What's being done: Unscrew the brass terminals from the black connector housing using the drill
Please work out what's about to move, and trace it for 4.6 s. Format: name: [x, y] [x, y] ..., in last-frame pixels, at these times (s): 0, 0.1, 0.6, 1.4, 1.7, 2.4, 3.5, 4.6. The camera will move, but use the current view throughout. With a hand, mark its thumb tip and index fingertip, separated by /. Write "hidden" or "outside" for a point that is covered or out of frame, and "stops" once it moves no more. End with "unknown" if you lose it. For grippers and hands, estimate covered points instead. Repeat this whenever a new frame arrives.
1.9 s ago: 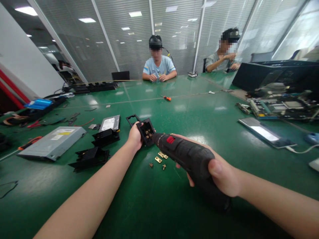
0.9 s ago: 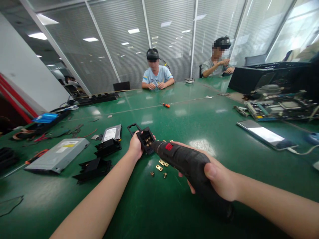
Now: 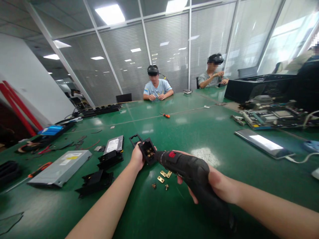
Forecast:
left hand: [144, 142]/[151, 143] [143, 142]/[151, 143] [143, 142]/[148, 143] [151, 138]/[152, 142] [150, 137]/[152, 141] [153, 138]/[153, 140] stops
right hand: [212, 177]/[174, 153] [197, 216]/[171, 154] [186, 198]/[177, 181] [186, 204]/[177, 180] [183, 212]/[182, 191] [181, 207]/[182, 191] [182, 208]/[183, 193] [183, 208]/[183, 189]

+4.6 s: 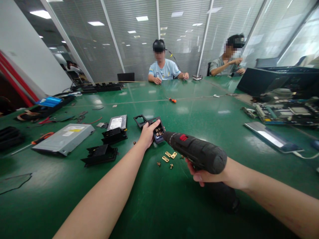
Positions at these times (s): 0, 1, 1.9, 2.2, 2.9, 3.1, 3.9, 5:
left hand: [161, 120]/[159, 123] [161, 119]/[158, 123] [161, 119]/[158, 122] [161, 119]/[159, 123] [161, 119]/[159, 123] [161, 119]/[159, 123] [161, 120]/[158, 123] [149, 116]/[159, 124]
right hand: [192, 183]/[190, 168] [190, 183]/[183, 165] [190, 183]/[189, 169] [191, 184]/[194, 171] [191, 184]/[195, 172] [191, 184]/[194, 171] [194, 187]/[180, 165] [204, 182]/[188, 166]

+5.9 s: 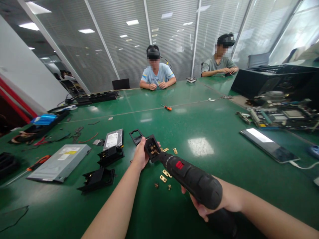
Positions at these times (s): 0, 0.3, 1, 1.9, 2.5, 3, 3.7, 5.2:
black cordless drill: [198, 185] [199, 187] [197, 179] [192, 179] [187, 184] [190, 185] [190, 187] [195, 178]
right hand: [199, 225]/[182, 193] [201, 232]/[181, 190] [195, 217]/[184, 187] [197, 221]/[189, 195] [194, 230]/[180, 195] [196, 229]/[182, 197] [199, 234]/[179, 193] [201, 216]/[184, 190]

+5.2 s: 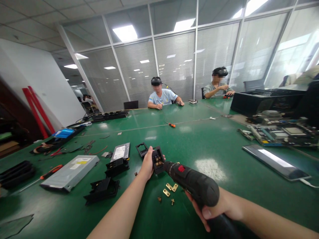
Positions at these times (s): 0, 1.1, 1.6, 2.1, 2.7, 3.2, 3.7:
black cordless drill: [198, 187] [199, 190] [198, 192] [199, 193] [197, 195] [196, 195] [194, 197]
right hand: [205, 226]/[188, 201] [203, 232]/[196, 210] [204, 233]/[193, 208] [207, 238]/[191, 208] outside/[186, 209] outside/[187, 209] outside/[188, 205]

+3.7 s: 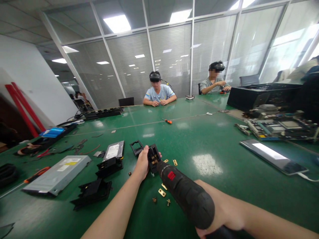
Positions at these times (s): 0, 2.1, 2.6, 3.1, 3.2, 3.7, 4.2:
black cordless drill: [190, 199] [202, 188] [201, 191] [199, 189] [200, 189] [195, 191] [197, 186]
right hand: outside/[184, 208] [207, 233]/[177, 181] outside/[176, 184] [205, 236]/[186, 203] [205, 235]/[184, 202] outside/[181, 207] [206, 232]/[187, 203]

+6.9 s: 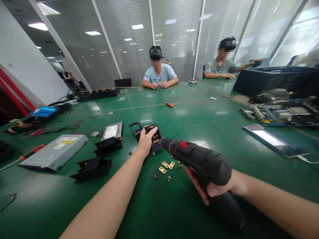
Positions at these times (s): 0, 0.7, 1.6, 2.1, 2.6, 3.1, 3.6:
left hand: [158, 127]/[153, 129] [159, 135]/[153, 129] [159, 137]/[153, 129] [159, 137]/[153, 128] [157, 127]/[153, 129] [145, 122]/[156, 127] [158, 134]/[155, 127]
right hand: [212, 200]/[188, 179] [216, 207]/[187, 177] [213, 204]/[189, 178] [214, 203]/[186, 173] [213, 201]/[189, 181] [212, 199]/[188, 178] [199, 186]/[185, 153]

